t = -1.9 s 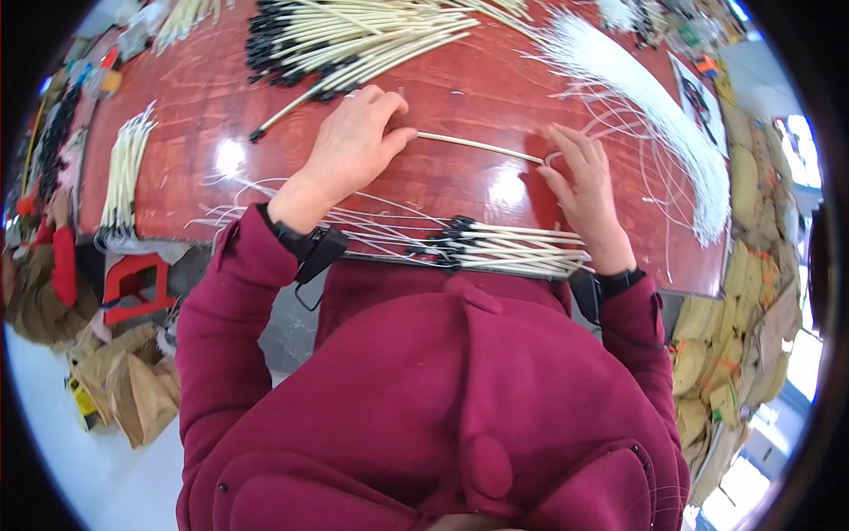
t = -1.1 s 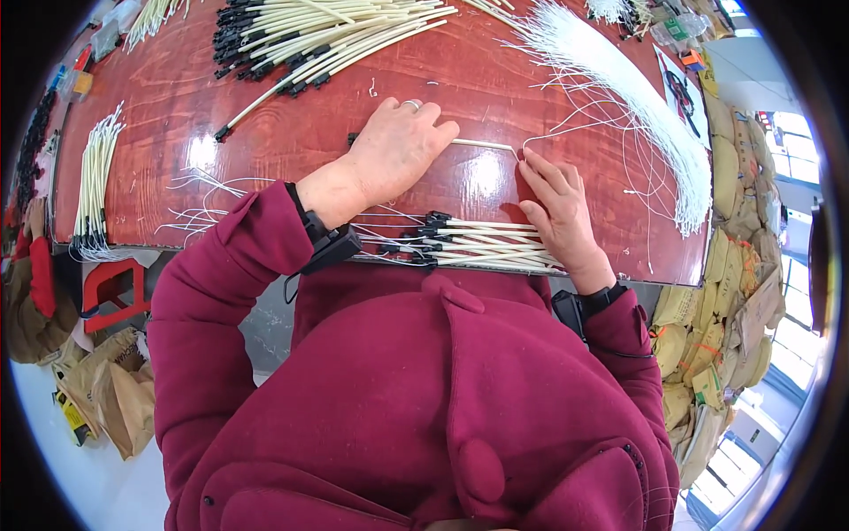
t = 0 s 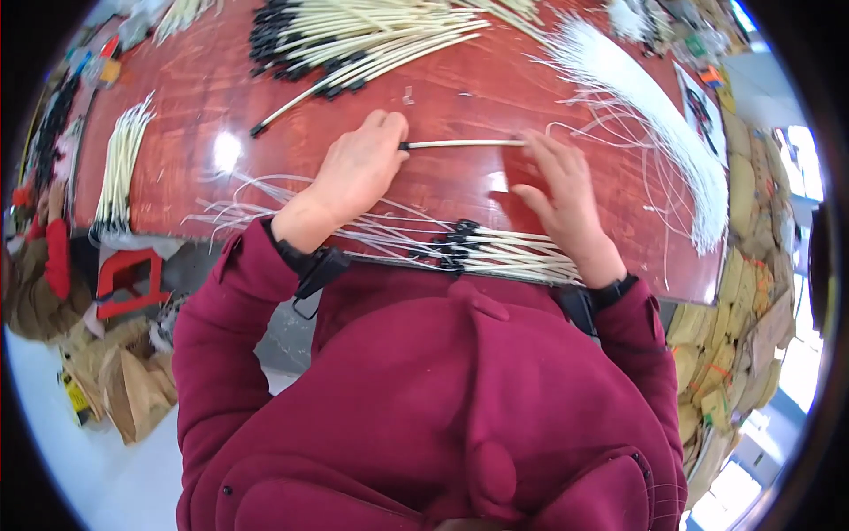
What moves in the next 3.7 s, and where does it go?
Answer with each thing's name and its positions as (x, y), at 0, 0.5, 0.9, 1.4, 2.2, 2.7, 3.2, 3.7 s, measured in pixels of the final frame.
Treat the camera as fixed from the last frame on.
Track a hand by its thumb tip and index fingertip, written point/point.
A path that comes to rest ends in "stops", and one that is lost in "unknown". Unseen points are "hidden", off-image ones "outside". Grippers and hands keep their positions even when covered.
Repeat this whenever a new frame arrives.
cream tube with black tip: (467, 142) (492, 181) (505, 224) (515, 225) stops
cream tube with black tip: hidden hidden hidden hidden hidden hidden (411, 63) (386, 130)
thin white string: (549, 127) (405, 174) (330, 193) hidden hidden hidden hidden hidden
thin white string: hidden hidden hidden (624, 135) (562, 154) (530, 164) stops
left hand: (402, 155)/(396, 138) (376, 165)/(377, 146) (231, 168)/(223, 154) (531, 183)/(525, 167) (419, 178)/(424, 173) (416, 143)/(408, 130) (435, 55)/(434, 50) (404, 135)/(405, 130)
right hand: (523, 183)/(528, 135) (510, 189)/(512, 180) (535, 229)/(538, 208) (583, 213)/(582, 187) (571, 181)/(582, 144) (566, 204)/(571, 161) (567, 195)/(570, 159) (569, 194)/(571, 160)

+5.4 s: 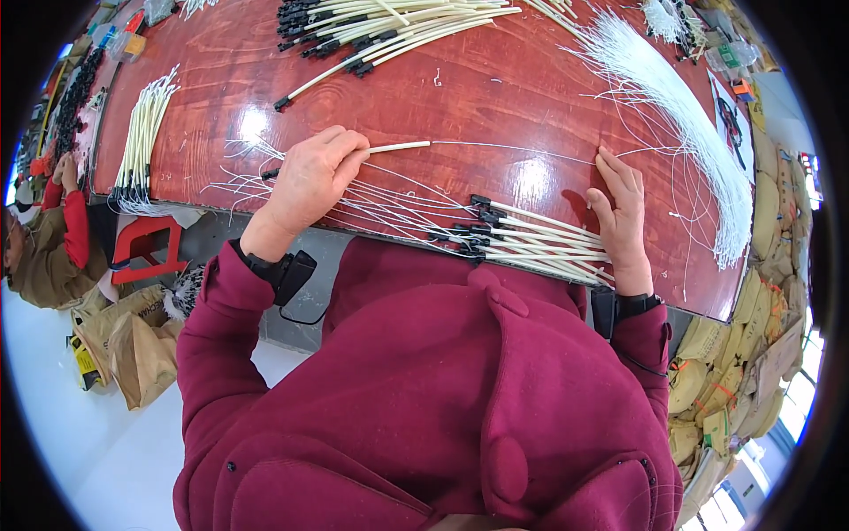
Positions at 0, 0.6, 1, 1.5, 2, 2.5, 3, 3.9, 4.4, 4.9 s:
cream tube with black tip: hidden (363, 142) (486, 128) (490, 136) (540, 216) stops
cream tube with black tip: (337, 68) (337, 68) (337, 68) (337, 68) (337, 68) (337, 68) (337, 68) (342, 68) (343, 79) (333, 138)
thin white string: (550, 153) (558, 155) (587, 129) (613, 132) (356, 163) hidden hidden hidden hidden hidden
right hand: (588, 189)/(599, 156) (588, 191)/(598, 154) (547, 205)/(569, 143) (545, 160)/(544, 146) (601, 239)/(607, 223) (608, 148)/(624, 124) (588, 209)/(587, 182) (603, 205)/(602, 175) stops

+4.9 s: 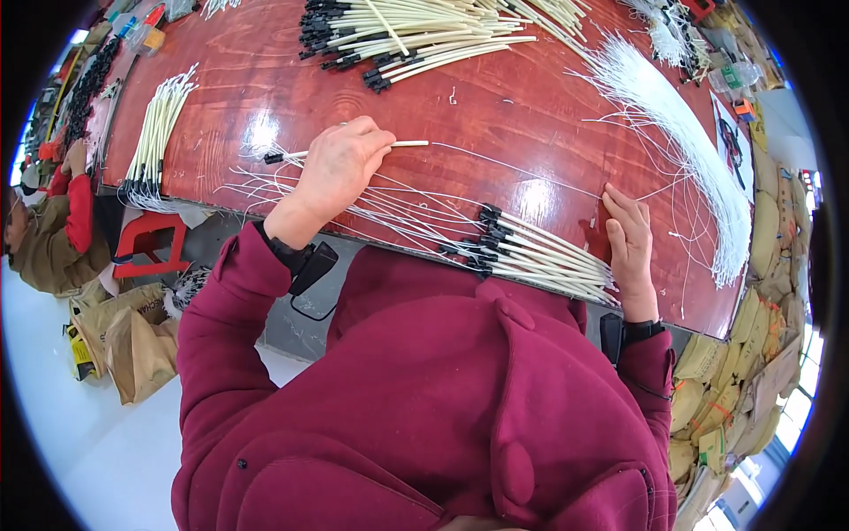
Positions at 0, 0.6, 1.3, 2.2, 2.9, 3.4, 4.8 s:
cream tube with black tip: (348, 149) (352, 142) (354, 136) (386, 139) (354, 131) (510, 147) (506, 153)
thin white string: (564, 185) (563, 194) (561, 196) (553, 213) (556, 181) (633, 181) (585, 172)
left hand: (385, 149)/(389, 141) (390, 146)/(396, 135) (396, 140)/(400, 132) (454, 176)/(462, 168) (405, 141)/(397, 130) (560, 176)/(560, 168) (510, 151)/(515, 146)
right hand: (607, 219)/(605, 195) (607, 217)/(605, 194) (608, 216)/(605, 193) (604, 213)/(604, 194) (602, 223)/(603, 192) (579, 212)/(580, 176) (584, 201)/(593, 165)

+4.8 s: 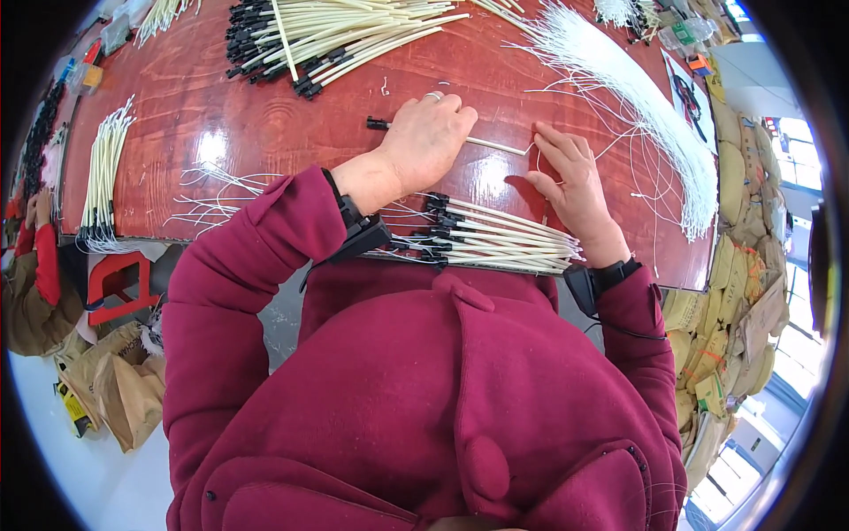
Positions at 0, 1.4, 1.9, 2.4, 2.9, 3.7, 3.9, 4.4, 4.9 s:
cream tube with black tip: (448, 135) (444, 136) (436, 141) (506, 197) (508, 206) hidden hidden hidden hidden
cream tube with black tip: (284, 37) (284, 37) (284, 37) (284, 37) (284, 37) (284, 37) (284, 37) (277, 31) (296, 104)
thin white string: (533, 143) (586, 159) (584, 165) (308, 188) hidden hidden hidden hidden hidden
thin white string: hidden hidden hidden (597, 120) (604, 120) (529, 136) (517, 136) (510, 137) (510, 135)
left hand: (451, 134)/(456, 127) (469, 138)/(468, 130) (365, 128)/(357, 122) (176, 192)/(169, 191) (534, 138)/(524, 123) (403, 133)/(404, 127) (403, 116)/(396, 112) (285, 37)/(290, 32) (333, 107)/(345, 93)
right hand: (536, 173)/(541, 136) (514, 194)/(521, 145) (490, 153)/(486, 129) (555, 207)/(560, 196) (565, 170)/(567, 149) (548, 177)/(556, 134) (547, 180)/(553, 137) (552, 172)/(553, 139) (551, 168)/(553, 137)

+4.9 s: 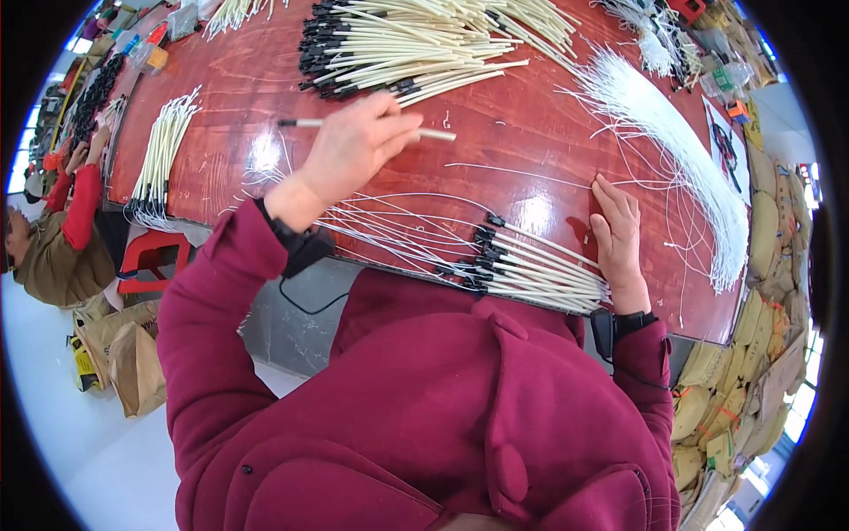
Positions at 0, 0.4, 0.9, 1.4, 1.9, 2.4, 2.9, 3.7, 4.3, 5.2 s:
cream tube with black tip: (369, 126) (360, 175) (365, 175) (386, 159) (490, 167) (504, 173) (540, 199) (551, 244) stops
thin white string: (557, 179) (556, 181) (556, 180) (560, 181) (585, 173) (599, 145) (397, 162) (419, 193) stops
thin white string: hidden hidden hidden hidden hidden hidden hidden (622, 170) (589, 209) (562, 197)
left hand: (400, 133)/(412, 122) (397, 172)/(397, 166) (404, 173)/(403, 167) (424, 160)/(425, 156) (538, 190)/(536, 182) (445, 170)/(438, 152) (350, 158)/(345, 155) (518, 158)/(515, 138) (559, 177)/(559, 169) (429, 67)/(419, 57)
right hand: (592, 214)/(596, 184) (590, 212)/(595, 184) (589, 211)/(595, 184) (591, 214)/(595, 184) (572, 214)/(584, 167) (543, 189)/(543, 178) (578, 223)/(582, 219) (612, 201)/(623, 178) (601, 235)/(600, 214) (606, 232)/(606, 206)

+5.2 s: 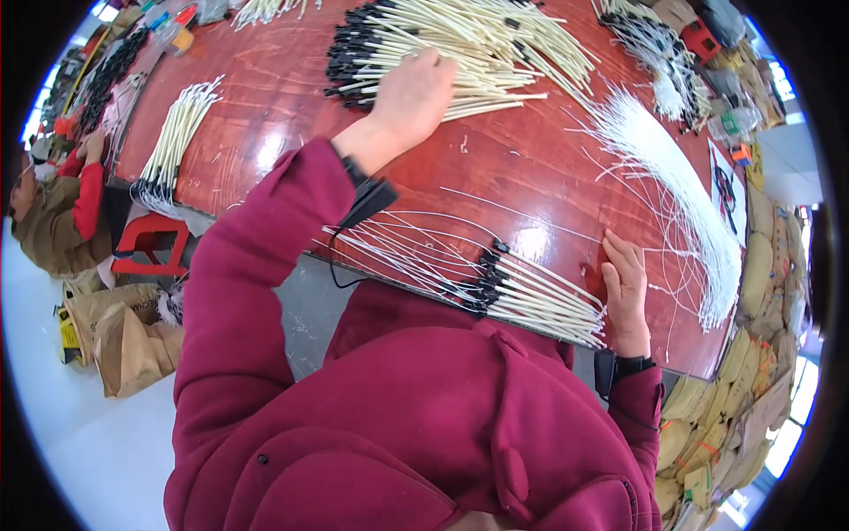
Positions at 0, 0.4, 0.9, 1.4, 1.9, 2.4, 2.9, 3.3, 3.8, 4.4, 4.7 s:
cream tube with black tip: hidden (408, 80) (351, 172) (356, 167) (470, 181) (503, 188) (533, 223) (544, 271) stops
thin white string: (564, 228) (561, 227) (555, 227) (556, 228) (565, 219) (643, 239) (396, 150) (381, 203) (404, 207) (442, 215) (442, 215)
thin white string: hidden hidden hidden hidden hidden hidden hidden hidden (610, 176) (571, 233) (558, 233)
left hand: (452, 90)/(443, 79) (451, 79)/(454, 69) (397, 172)/(402, 162) (401, 176)/(407, 168) (500, 204)/(499, 202) (431, 167)/(427, 155) (301, 93)/(302, 99) (241, 157)/(237, 153) (574, 159)/(573, 143) (466, 192)/(464, 184) (450, 167)/(445, 157)
right hand: (603, 265)/(605, 241) (602, 261)/(603, 239) (599, 260)/(599, 239) (600, 260)/(600, 240) (572, 254)/(577, 221) (556, 226)/(559, 197) (576, 242)/(576, 239) (592, 297)/(596, 281) (609, 207)/(624, 183) (585, 273)/(591, 242) (591, 272)/(593, 245)

